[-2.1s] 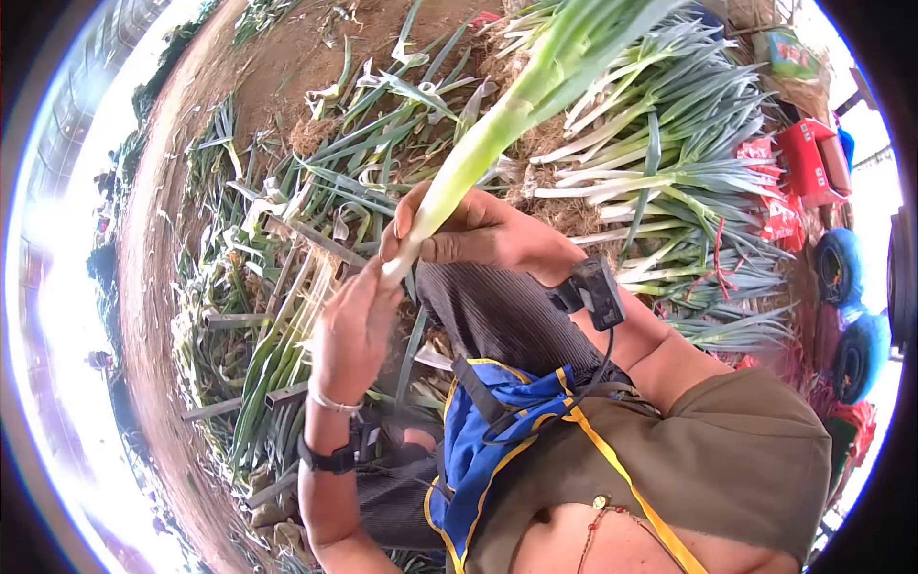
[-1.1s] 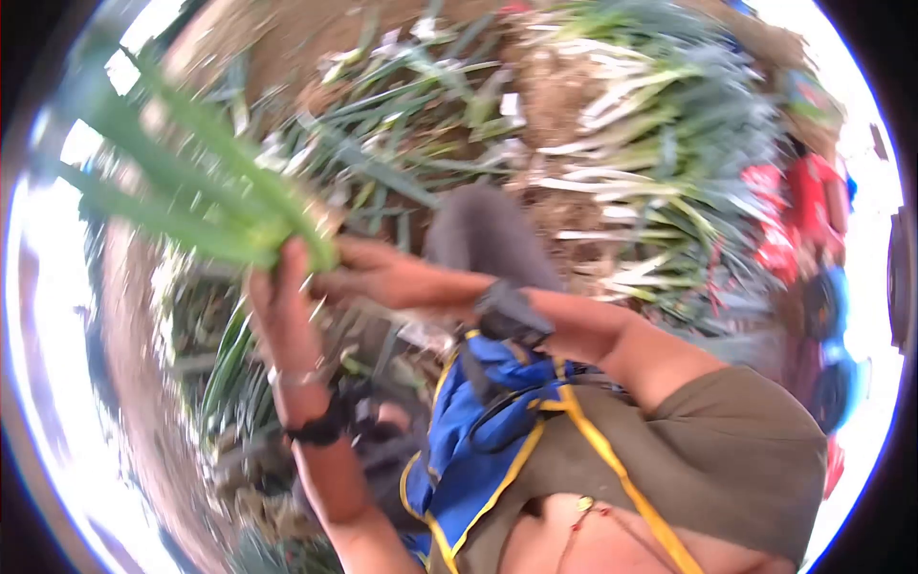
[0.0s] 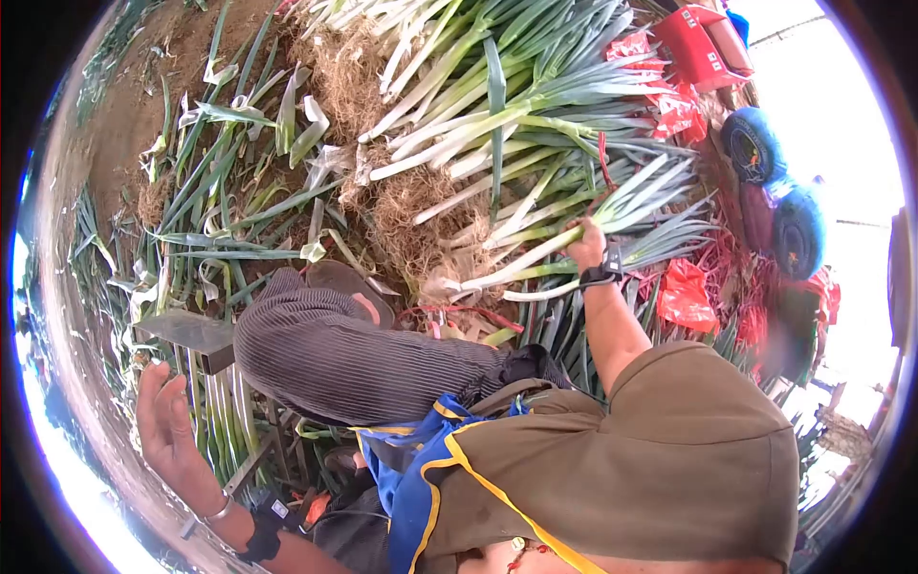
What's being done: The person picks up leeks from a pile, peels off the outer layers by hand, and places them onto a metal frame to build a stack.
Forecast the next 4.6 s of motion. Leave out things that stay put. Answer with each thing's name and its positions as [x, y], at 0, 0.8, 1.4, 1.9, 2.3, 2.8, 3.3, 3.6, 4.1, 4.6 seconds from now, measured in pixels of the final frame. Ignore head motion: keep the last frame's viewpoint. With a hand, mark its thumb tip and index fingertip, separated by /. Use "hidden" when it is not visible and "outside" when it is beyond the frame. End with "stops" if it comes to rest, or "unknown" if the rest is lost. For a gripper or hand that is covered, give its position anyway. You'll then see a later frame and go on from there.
leek with long white stalk and bushy roots: hidden hidden hidden [538, 200] [552, 187] [454, 131] [138, 395] [150, 520] [190, 565] [200, 572]
left hand: [169, 399]/[149, 369] [255, 366]/[225, 332] [243, 375]/[219, 348] [244, 376]/[221, 345] [240, 409]/[215, 374] [219, 381]/[176, 339] [150, 456]/[69, 386] unknown
right hand: [582, 215]/[578, 218] [483, 161]/[481, 157] [515, 202]/[522, 199] [538, 185]/[534, 190] [556, 174]/[551, 177] [450, 112]/[430, 121] [156, 455]/[134, 423] [183, 530]/[166, 495] [232, 521]/[226, 512] [244, 562]/[233, 559]

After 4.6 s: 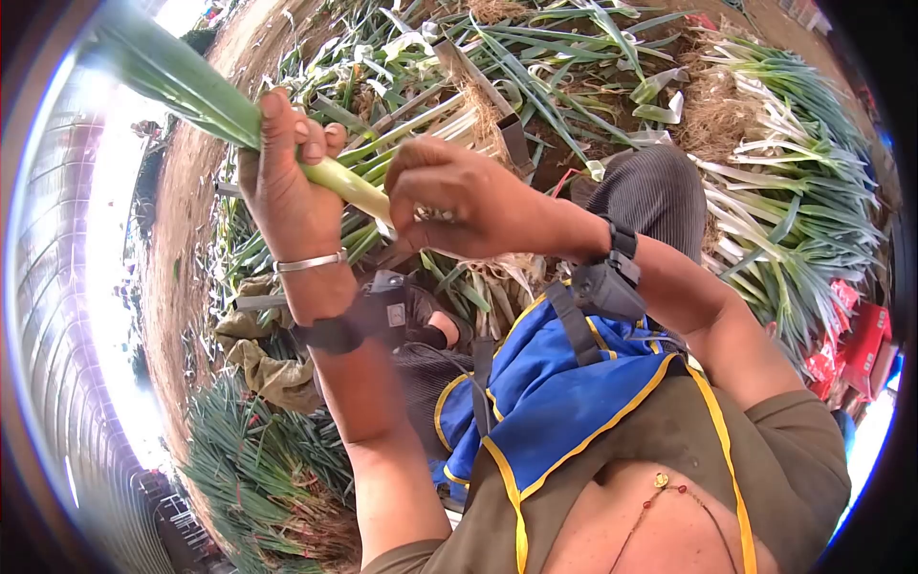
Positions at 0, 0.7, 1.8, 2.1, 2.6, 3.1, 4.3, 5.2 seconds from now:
leek with long white stalk and bushy roots: [333, 177] [341, 190] [265, 195] [309, 157] [310, 134] [356, 140] [375, 150] [399, 127]
left hand: [270, 100]/[286, 112] [245, 133]/[270, 95] [175, 228]/[209, 164] [206, 187]/[229, 160] [232, 180]/[254, 150] [371, 152]/[365, 150] [357, 150]/[350, 146] [352, 161]/[350, 145]
right hand: [406, 241]/[410, 222] [363, 240]/[357, 195] [405, 209]/[387, 182] [418, 128]/[406, 115] [372, 109]/[373, 102] [392, 101]/[380, 97] [417, 123]/[415, 120] [682, 56]/[679, 49]

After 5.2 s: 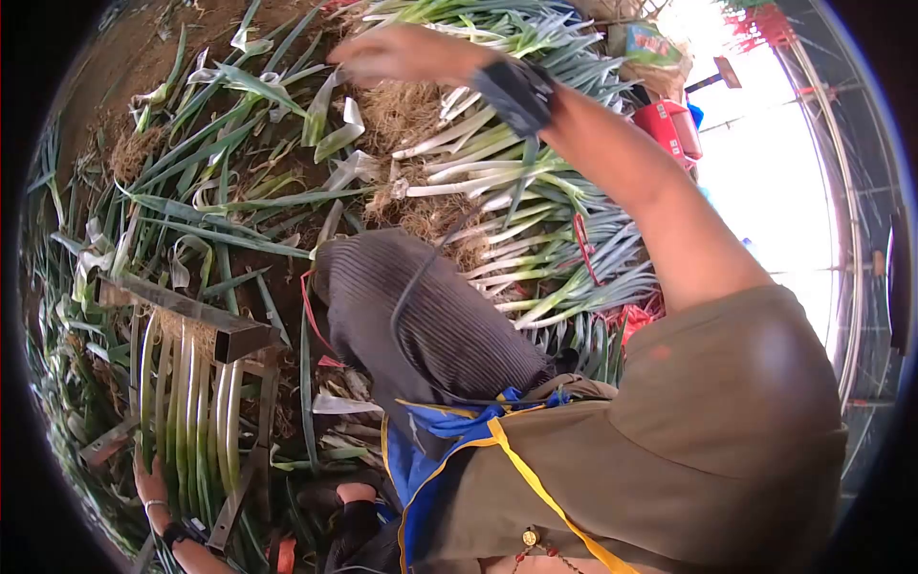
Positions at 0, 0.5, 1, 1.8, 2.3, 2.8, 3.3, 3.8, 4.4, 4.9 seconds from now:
leek with curved stalk and broad leaves: hidden hidden [540, 251] [566, 208] [530, 149] outside outside outside outside outside
left hand: [153, 459]/[136, 443] [121, 463]/[104, 443] [161, 503]/[135, 476] [184, 513]/[156, 487] [195, 532]/[145, 490] unknown
right hand: [347, 83]/[337, 71] [540, 241]/[534, 244] [539, 235]/[536, 238] [564, 201]/[557, 200] [512, 193]/[493, 160] outside [322, 510]/[309, 503] outside [288, 516]/[234, 476] outside

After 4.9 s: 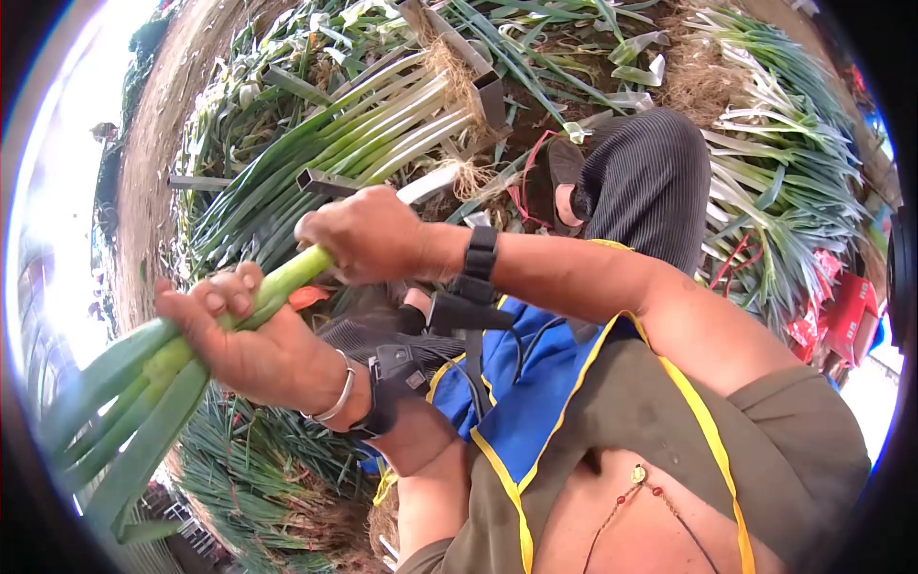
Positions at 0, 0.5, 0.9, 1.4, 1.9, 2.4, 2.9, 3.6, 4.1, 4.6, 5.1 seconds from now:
leek with curved stalk and broad leaves: [298, 270] [208, 374] [232, 366] [244, 378] [287, 346] [295, 389] [274, 419] [266, 389] [270, 374] [294, 409] [266, 375]
left hand: [163, 302]/[174, 276] [112, 456]/[104, 418] [140, 435]/[123, 391] [176, 487]/[142, 431] [184, 417]/[207, 389] [201, 492]/[194, 444] [239, 558]/[196, 513] [183, 463]/[169, 451] [185, 439]/[171, 430] [199, 474]/[196, 482] [191, 446]/[172, 418]
right hand: [327, 259]/[308, 238] [491, 118]/[495, 115] [371, 275]/[345, 251] [447, 250]/[391, 193] [275, 309]/[287, 297] [433, 220]/[423, 214] [379, 265]/[380, 258] [523, 46]/[495, 50] [460, 204]/[452, 204] [469, 223]/[474, 232] [470, 144]/[474, 111]

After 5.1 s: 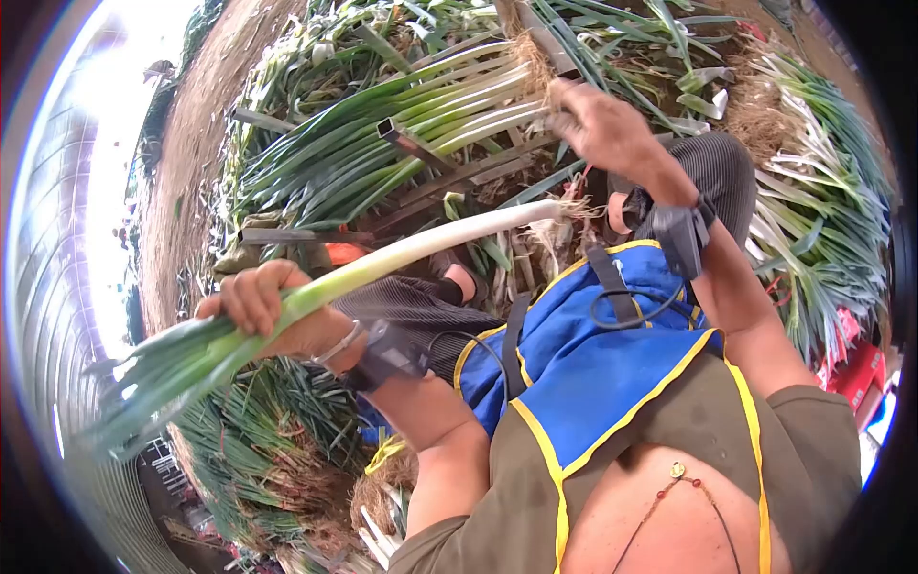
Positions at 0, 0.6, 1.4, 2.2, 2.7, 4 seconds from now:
leek with curved stalk and broad leaves: [316, 294] [347, 140] [378, 138] [341, 54] [397, 76] [402, 81]
left hand: [211, 353]/[200, 317] [238, 156]/[252, 125] [268, 125]/[280, 119] [297, 75]/[300, 69] [402, 88]/[395, 93] [384, 98]/[394, 77]
right hand: [555, 126]/[561, 99] [506, 141]/[500, 111] [570, 76]/[573, 17] [406, 50]/[391, 39] [436, 63]/[432, 58] [450, 74]/[445, 66]

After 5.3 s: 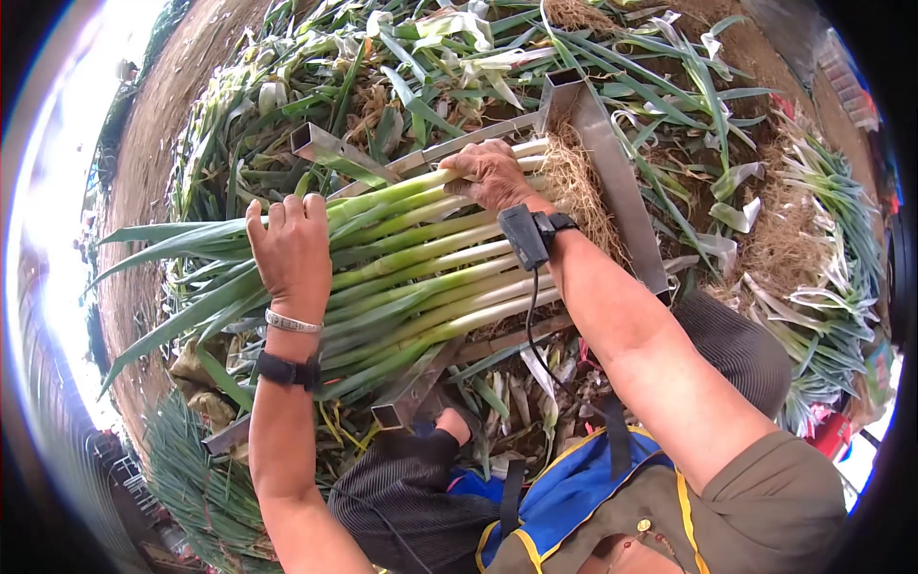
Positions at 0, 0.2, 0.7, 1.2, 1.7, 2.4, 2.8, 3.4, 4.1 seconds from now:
leek with curved stalk and broad leaves: [370, 201] [373, 201] [374, 195] [374, 193] [380, 196] [391, 194] [409, 194] stops
left hand: [307, 216]/[309, 209] [304, 219]/[310, 209] [313, 223]/[328, 203] [320, 222]/[328, 210] [366, 211]/[327, 208] [403, 202]/[367, 206] [411, 205]/[374, 202] [416, 199]/[369, 208] [407, 207]/[373, 191]
right hand: [449, 192]/[443, 167] [450, 192]/[444, 166] [447, 184]/[445, 167] [447, 178]/[446, 165] [449, 181]/[450, 170] [454, 182]/[461, 172] [486, 173]/[492, 156] [485, 162]/[496, 165] [481, 166]/[491, 145]

